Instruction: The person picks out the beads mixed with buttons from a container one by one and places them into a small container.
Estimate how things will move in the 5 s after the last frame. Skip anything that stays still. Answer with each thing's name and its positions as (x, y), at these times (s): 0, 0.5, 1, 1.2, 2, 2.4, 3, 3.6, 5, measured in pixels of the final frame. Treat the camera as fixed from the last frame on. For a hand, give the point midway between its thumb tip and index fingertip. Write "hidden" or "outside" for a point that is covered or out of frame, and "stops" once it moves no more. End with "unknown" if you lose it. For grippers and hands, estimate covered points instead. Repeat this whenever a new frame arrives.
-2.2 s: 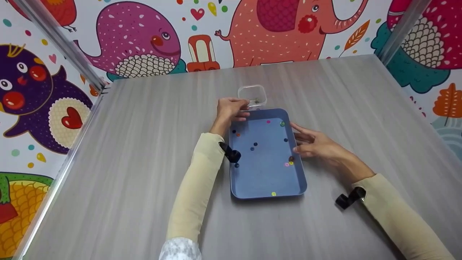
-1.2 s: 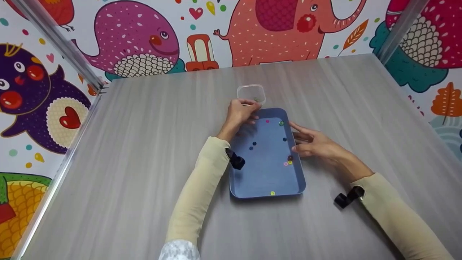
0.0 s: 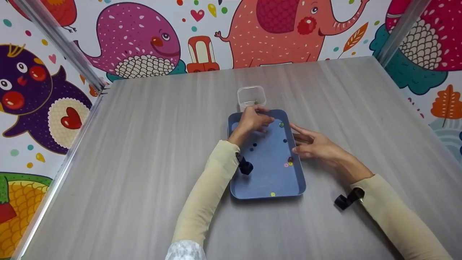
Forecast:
left hand: (272, 120) (276, 122) (277, 125) (279, 126) (282, 126) (282, 128) (282, 127) (278, 124) (259, 104)

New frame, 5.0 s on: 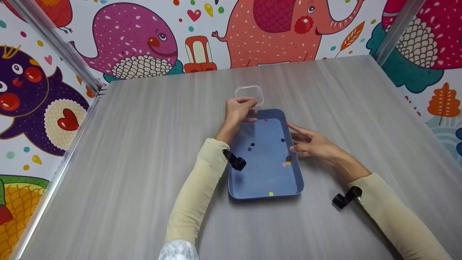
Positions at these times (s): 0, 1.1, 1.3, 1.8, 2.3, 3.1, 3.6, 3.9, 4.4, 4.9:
left hand: (256, 104) (243, 101) (242, 101) (243, 100) (249, 102) (261, 112) (270, 125) (275, 130) (281, 138) (283, 150)

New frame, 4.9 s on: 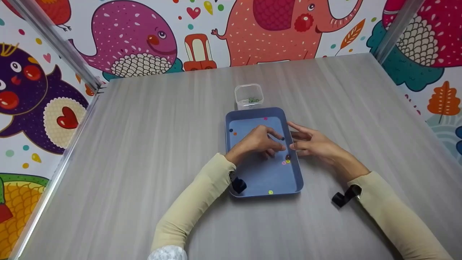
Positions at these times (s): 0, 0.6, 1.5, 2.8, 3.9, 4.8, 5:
brown bead: (287, 157) (287, 157) (288, 158) (285, 151) (283, 120) (257, 98) (254, 97)
left hand: (283, 148) (285, 156) (288, 162) (283, 155) (283, 122) (257, 101) (253, 100)

